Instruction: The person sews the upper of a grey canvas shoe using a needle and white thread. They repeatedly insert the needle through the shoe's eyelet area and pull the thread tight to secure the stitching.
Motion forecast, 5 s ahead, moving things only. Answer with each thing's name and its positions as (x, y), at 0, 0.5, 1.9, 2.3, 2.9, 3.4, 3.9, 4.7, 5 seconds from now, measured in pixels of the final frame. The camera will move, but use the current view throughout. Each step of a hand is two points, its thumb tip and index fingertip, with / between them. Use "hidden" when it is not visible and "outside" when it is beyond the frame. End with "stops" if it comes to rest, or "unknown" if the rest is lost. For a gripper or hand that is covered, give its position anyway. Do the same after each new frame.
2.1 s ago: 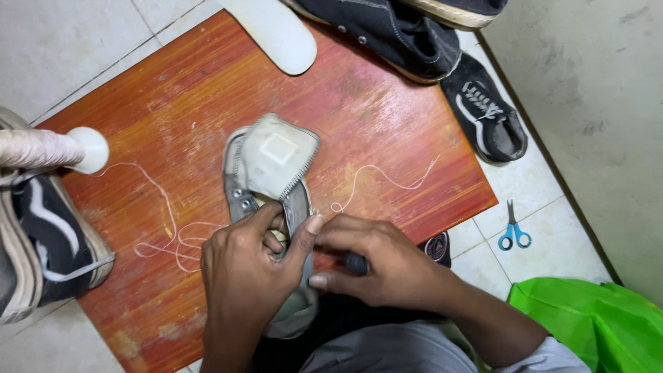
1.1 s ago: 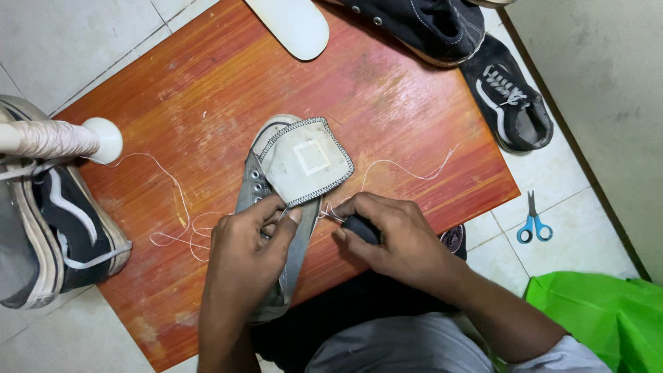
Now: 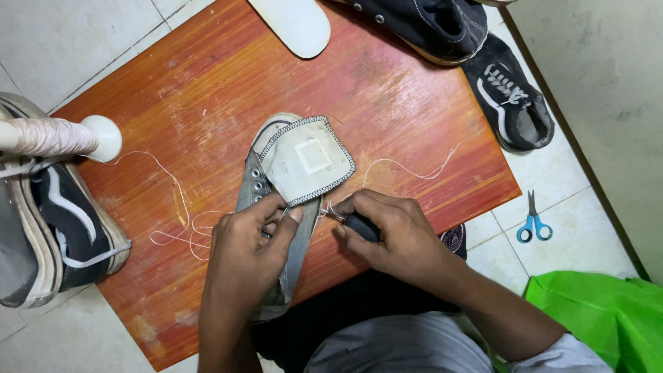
grey canvas shoe: (283, 204) (284, 205) (278, 219) (271, 222) (276, 223) (235, 241) (291, 212) (283, 216) (282, 216)
black-handled sewing awl: (358, 226) (357, 225) (326, 200) (329, 205) (345, 212) (346, 211) (349, 211) (346, 209) (380, 206)
white thread: (191, 233) (191, 234) (186, 251) (176, 253) (183, 233) (149, 256) (193, 238) (188, 240) (185, 243)
left hand: (298, 210)/(291, 231) (306, 218)/(277, 243) (305, 219)/(297, 239) (306, 221)/(294, 241) (241, 243)/(249, 247) (265, 246)/(276, 240) (299, 207)/(300, 210) (285, 218)/(287, 218) (287, 213)/(287, 219)
right hand: (336, 230)/(338, 220) (333, 222)/(344, 226) (315, 205)/(324, 194) (317, 209)/(328, 199) (321, 206)/(330, 208) (322, 204)/(331, 209) (326, 204)/(331, 207) (320, 212)/(337, 205) (335, 212)/(373, 206)

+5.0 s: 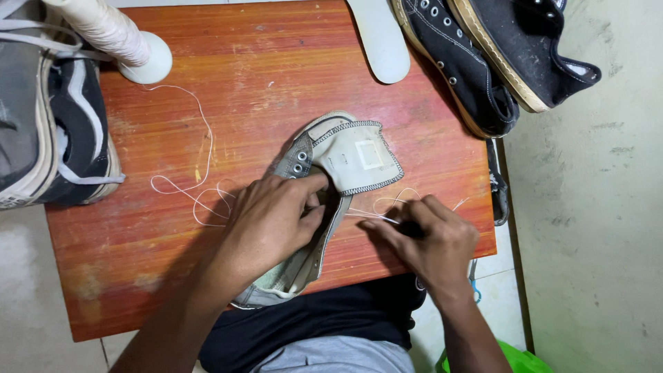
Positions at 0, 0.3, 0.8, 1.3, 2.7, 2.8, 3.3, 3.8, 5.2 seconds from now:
black-handled sewing awl: (408, 227) (407, 245) (396, 234) (402, 221) (450, 258) (469, 267) (495, 296) (487, 237) (409, 235)
white thread: (205, 199) (207, 199) (207, 200) (205, 200) (202, 203) (201, 201) (210, 206) (217, 208) (209, 199)
left hand: (323, 205)/(318, 211) (319, 205)/(315, 210) (318, 200)/(317, 202) (320, 199)/(321, 199) (318, 193)/(324, 186) (315, 187)/(317, 166) (413, 271)/(405, 275) (357, 289)/(350, 293) (327, 201)/(325, 196)
right hand: (363, 220)/(402, 225) (362, 258)/(376, 211) (361, 223)/(361, 210) (370, 217)/(370, 223) (432, 264)/(396, 246) (467, 261)/(416, 245) (517, 300)/(442, 279) (450, 217)/(465, 184) (372, 232)/(375, 241)

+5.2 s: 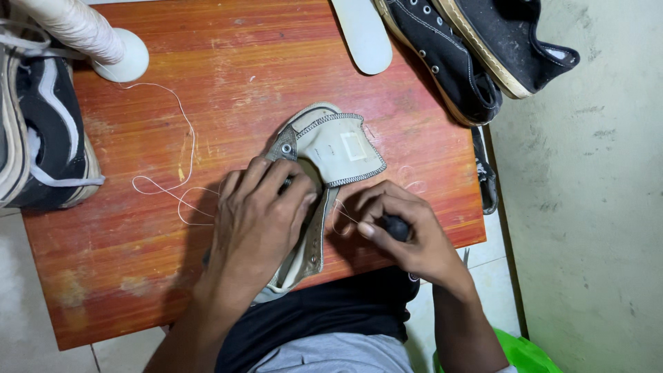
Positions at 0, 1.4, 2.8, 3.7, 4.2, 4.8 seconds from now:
grey canvas shoe: (298, 201) (307, 202) (306, 196) (306, 200) (315, 200) (308, 201)
black-handled sewing awl: (395, 227) (416, 234) (410, 230) (384, 230) stops
white thread: (189, 199) (184, 196) (215, 196) (221, 200) stops
left hand: (311, 196)/(309, 191) (304, 197)/(309, 173) (306, 200)/(299, 216) (318, 216)/(324, 206) (322, 192)/(286, 223) (315, 209)/(323, 197)
right hand: (357, 225)/(361, 234) (386, 225)/(386, 237) (375, 221)/(376, 226) (363, 227)/(362, 212) stops

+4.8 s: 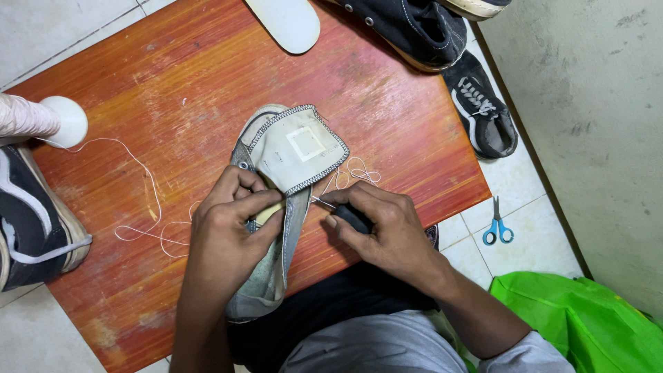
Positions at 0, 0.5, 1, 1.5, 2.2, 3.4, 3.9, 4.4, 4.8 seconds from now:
grey canvas shoe: (271, 205) (271, 206) (272, 204) (276, 205) (269, 218) (264, 219) (264, 219) (274, 212) (270, 215)
black-handled sewing awl: (351, 218) (351, 217) (348, 217) (346, 211) (343, 204) stops
white thread: (169, 235) (168, 236) (169, 233) (166, 231) (159, 238) (158, 242) (156, 242) (162, 239) (161, 239)
left hand: (280, 211)/(283, 198) (287, 215)/(288, 204) (286, 215)/(286, 211) (286, 210)/(287, 215) (283, 222)/(286, 211) (276, 229)/(271, 231) (285, 205)/(289, 201) (288, 202)/(295, 198) (277, 205)/(285, 203)
right hand: (327, 219)/(324, 206) (326, 218)/(323, 205) (324, 212)/(321, 209) (322, 211)/(324, 204) (318, 200)/(319, 198) stops

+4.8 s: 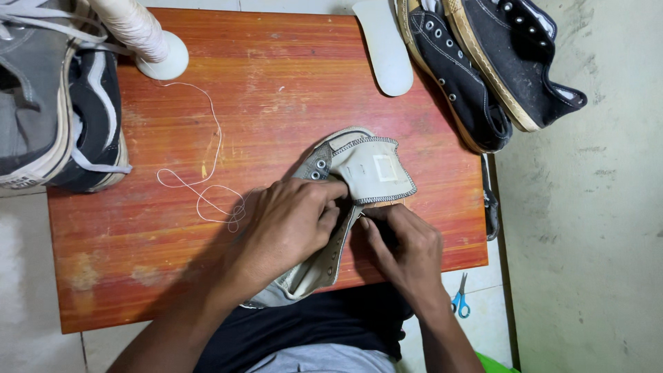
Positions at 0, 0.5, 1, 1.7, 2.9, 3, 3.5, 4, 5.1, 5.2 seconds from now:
black-handled sewing awl: (384, 230) (428, 240) (418, 248) (415, 226) (399, 229) (393, 229) (388, 226) (417, 249) outside (618, 325)
white thread: (211, 197) (212, 199) (216, 195) (216, 197) (214, 196) (215, 196) (214, 196) (216, 197) (236, 202) (232, 202)
left hand: (335, 206)/(339, 208) (335, 207)/(342, 204) (328, 213)/(341, 209) (330, 206)/(334, 216) (322, 208)/(341, 204) (326, 208)/(345, 205) (324, 207)/(347, 200) (331, 208)/(346, 204) (410, 292)/(412, 268) (406, 294)/(405, 270)
right hand: (365, 220)/(366, 219) (391, 230)/(417, 236) (376, 255)/(407, 251) (389, 218)/(388, 220) (385, 232)/(379, 208) (369, 228)/(372, 204) (361, 219)/(372, 213) (389, 245)/(395, 250) outside outside

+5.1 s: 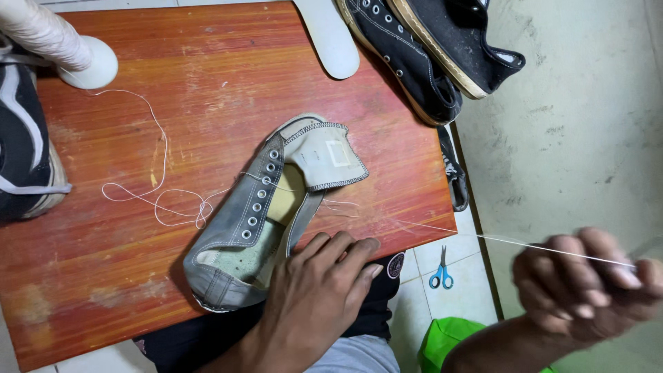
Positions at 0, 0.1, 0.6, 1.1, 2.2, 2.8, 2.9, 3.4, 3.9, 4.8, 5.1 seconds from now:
grey canvas shoe: (271, 212) (271, 212) (283, 203) (282, 199) (302, 201) (302, 196) (299, 194) (301, 195) (303, 196) (306, 198) (310, 195)
black-handled sewing awl: (613, 280) (562, 266) (406, 225) (388, 224) (408, 225) (402, 220) (396, 219) (402, 214) (386, 214) (378, 209) hidden
white thread: (181, 204) (180, 205) (175, 199) (180, 198) (184, 181) (197, 173) (197, 170) (198, 170) (215, 172) (211, 170) (200, 168)
left hand: (376, 269)/(376, 245) (374, 271)/(370, 248) (294, 201)/(290, 186) (296, 196)/(293, 200) (314, 194)/(310, 200) (306, 194)/(288, 207) (301, 194)/(282, 207) (302, 201)/(292, 211) (314, 197)/(307, 199) (319, 203)/(312, 206) (328, 200)/(318, 206)
right hand: (647, 270)/(625, 282) outside/(662, 292) (371, 210)/(373, 201) (353, 219)/(360, 224) (371, 213)/(372, 220) (369, 210)/(368, 216) (362, 211)/(363, 216) (369, 204)/(370, 209) (371, 209)/(361, 191) (361, 201)/(360, 201) (344, 204)/(359, 202)

